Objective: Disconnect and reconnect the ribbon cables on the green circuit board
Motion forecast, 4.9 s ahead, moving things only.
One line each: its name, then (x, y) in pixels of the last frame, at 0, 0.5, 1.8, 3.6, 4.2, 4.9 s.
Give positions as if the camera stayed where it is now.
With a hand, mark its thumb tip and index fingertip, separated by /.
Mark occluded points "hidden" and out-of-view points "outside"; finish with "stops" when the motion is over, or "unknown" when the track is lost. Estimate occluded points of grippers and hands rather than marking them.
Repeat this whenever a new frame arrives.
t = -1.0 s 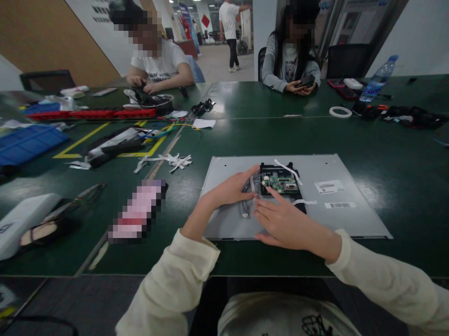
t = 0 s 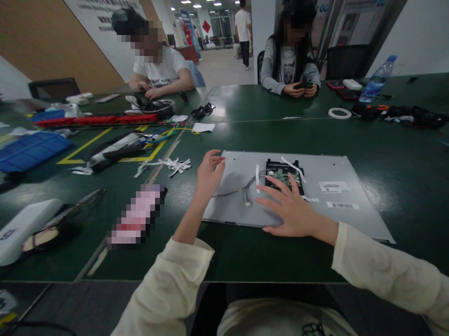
grey metal display panel: (295, 191) (328, 179) (382, 171) (388, 166) stops
green circuit board in black bracket: (283, 177) (319, 162) (379, 156) hidden hidden (312, 157)
left hand: (224, 163)/(220, 152) (225, 164)/(222, 153) (232, 168)/(229, 157) (237, 172)/(236, 161) (238, 173)/(238, 162) (233, 163)/(235, 157)
right hand: (266, 230)/(257, 202) (286, 186)/(289, 167) (336, 161)/(341, 152) unknown

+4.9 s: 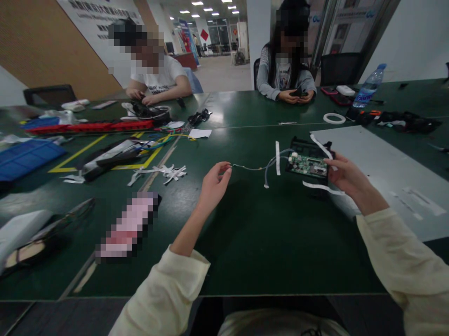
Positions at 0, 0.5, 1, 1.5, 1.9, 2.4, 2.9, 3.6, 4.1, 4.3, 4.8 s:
green circuit board in black bracket: (309, 164) (281, 185) (278, 188) (278, 187) (279, 187) (283, 184) stops
white tape strip: (278, 158) (250, 186) (248, 188) (245, 181) (238, 177) (251, 183) (264, 184) (249, 207) (251, 209) (251, 209) (242, 203)
left hand: (231, 171)/(232, 164) (249, 181)/(251, 179) (249, 183)/(249, 182) (245, 180)/(246, 178) (237, 171)/(235, 173) (252, 183)/(248, 180) (265, 192)/(266, 183) (266, 190)/(268, 173) (266, 188)/(265, 173) (267, 189)/(267, 175) (262, 182)/(263, 174)
right hand: (324, 161)/(324, 151) (297, 180)/(293, 167) (293, 184)/(289, 170) (292, 183)/(288, 171) (291, 182)/(291, 171) (295, 178)/(292, 165) (275, 195)/(271, 185) (261, 217)/(251, 214) (265, 214)/(256, 212) (263, 218)/(254, 215) (279, 194)/(270, 191)

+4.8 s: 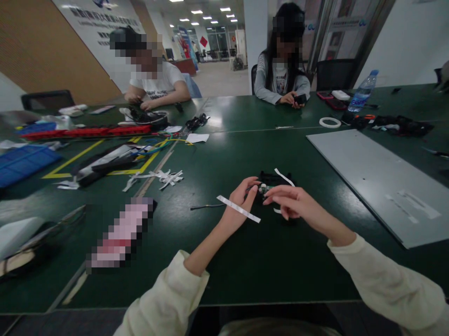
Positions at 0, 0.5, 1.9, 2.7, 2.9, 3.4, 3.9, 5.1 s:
white tape strip: (239, 209) (238, 207) (240, 208) (248, 220) (249, 222) (251, 226) (252, 226) (242, 210)
white tape strip: (284, 177) (284, 177) (286, 173) (248, 198) (254, 202) (256, 206) (246, 206) (245, 194)
left hand: (257, 188)/(259, 179) (257, 190)/(260, 186) (257, 191)/(262, 188) (265, 209)/(275, 194) (266, 213)/(276, 195) (267, 215)/(278, 198) (271, 218)/(279, 196) (261, 198)/(264, 184)
right hand: (274, 200)/(265, 196) (300, 183)/(297, 177) (297, 177)/(294, 172) (266, 215)/(254, 208) (266, 220)/(252, 209) (262, 217)/(251, 203) (263, 218)/(249, 211) (296, 220)/(296, 218)

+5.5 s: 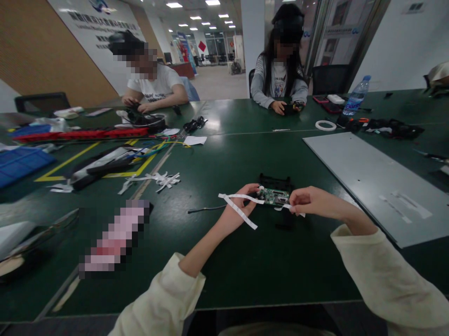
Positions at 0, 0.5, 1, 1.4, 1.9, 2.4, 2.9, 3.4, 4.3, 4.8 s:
grey metal display panel: (374, 177) (374, 177) (374, 177) (374, 177) (374, 177) (374, 177) (374, 177) (373, 179) (366, 178) (350, 177)
white tape strip: (240, 212) (243, 213) (241, 208) (241, 207) (240, 209) (240, 209) (244, 214) (238, 208) (241, 200) (245, 202)
white tape strip: (242, 197) (243, 197) (248, 197) (247, 197) (244, 196) (245, 197) (244, 198) (236, 192) (246, 185) (249, 186)
white tape strip: (289, 207) (271, 198) (238, 229) (237, 225) (236, 225) (236, 226) (236, 225) (228, 219) (231, 205) (235, 204)
left hand: (258, 201)/(260, 187) (260, 202)/(263, 188) (260, 202)/(262, 189) (259, 202)/(262, 190) (258, 202)/(262, 190) (258, 202)/(261, 191) (259, 205)/(263, 196) (256, 198)/(257, 189) (262, 205)/(259, 167) (263, 206)/(261, 166)
right hand: (291, 212)/(290, 211) (277, 201)/(268, 190) (245, 244)/(230, 241) (242, 238)/(231, 232) (246, 247)/(234, 239) (246, 240)/(231, 225) (312, 166)/(304, 165) (352, 168)/(359, 161) (337, 173)/(346, 171) (323, 178)/(332, 171)

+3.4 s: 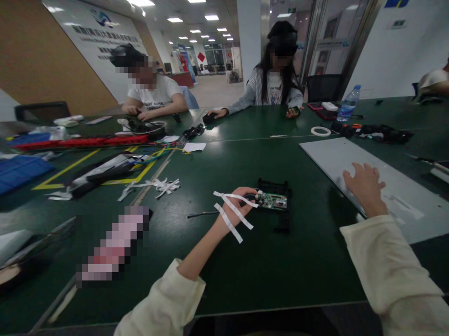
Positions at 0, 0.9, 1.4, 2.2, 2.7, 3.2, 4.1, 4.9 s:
grey metal display panel: (368, 182) (362, 182) (346, 180) (334, 183) (307, 187) (281, 198) (273, 204) (273, 204)
green circuit board in black bracket: (272, 200) (272, 200) (272, 199) (270, 197) (257, 181) (259, 179) (266, 192) (265, 193)
white tape strip: (238, 213) (241, 205) (245, 206) (242, 206) (226, 198) (228, 196) (240, 205) (235, 202)
white tape strip: (236, 197) (246, 190) (249, 190) (245, 190) (226, 180) (227, 179) (241, 188) (240, 187)
white tape strip: (229, 223) (231, 210) (235, 209) (232, 208) (217, 202) (219, 202) (230, 208) (224, 207)
left hand: (255, 202)/(257, 194) (262, 209)/(258, 172) (263, 210)/(260, 171) (262, 211)/(261, 172) (250, 197)/(240, 160) (251, 195)/(240, 159) (259, 207)/(254, 172) (253, 207)/(253, 174)
right hand: (348, 172)/(354, 165) (334, 177)/(342, 174) (321, 182)/(329, 175) (311, 186)/(317, 176) (291, 198)/(292, 185) (287, 227)/(275, 207) (301, 193)/(296, 198) (299, 199)/(296, 187)

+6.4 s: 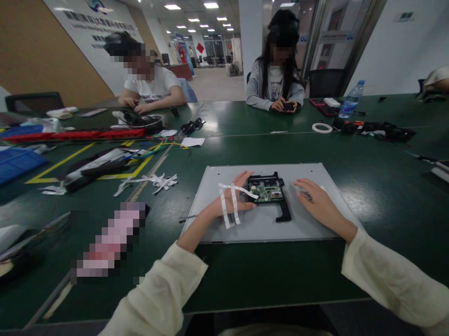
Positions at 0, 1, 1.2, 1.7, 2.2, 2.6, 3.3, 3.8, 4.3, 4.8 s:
white tape strip: (235, 204) (243, 212) (243, 210) (241, 208) (227, 193) (252, 183) stops
white tape strip: (239, 189) (247, 193) (266, 175) (277, 168) (274, 174) (276, 176) stops
white tape strip: (224, 207) (232, 216) (232, 215) (231, 214) (221, 209) (245, 192) stops
left hand: (254, 206)/(253, 173) (260, 210)/(264, 183) (260, 210)/(264, 183) (262, 203)/(264, 182) (251, 176)/(256, 169) (266, 173)/(269, 170) (267, 177)/(270, 175) stops
right hand: (299, 194)/(293, 185) (267, 197)/(268, 192) (283, 182)/(283, 178) (292, 175)/(291, 172) (287, 180)/(284, 176) (288, 181)/(286, 175) (288, 186)/(285, 178) (284, 187)/(284, 178) (289, 188)/(287, 180) (285, 187)/(286, 180)

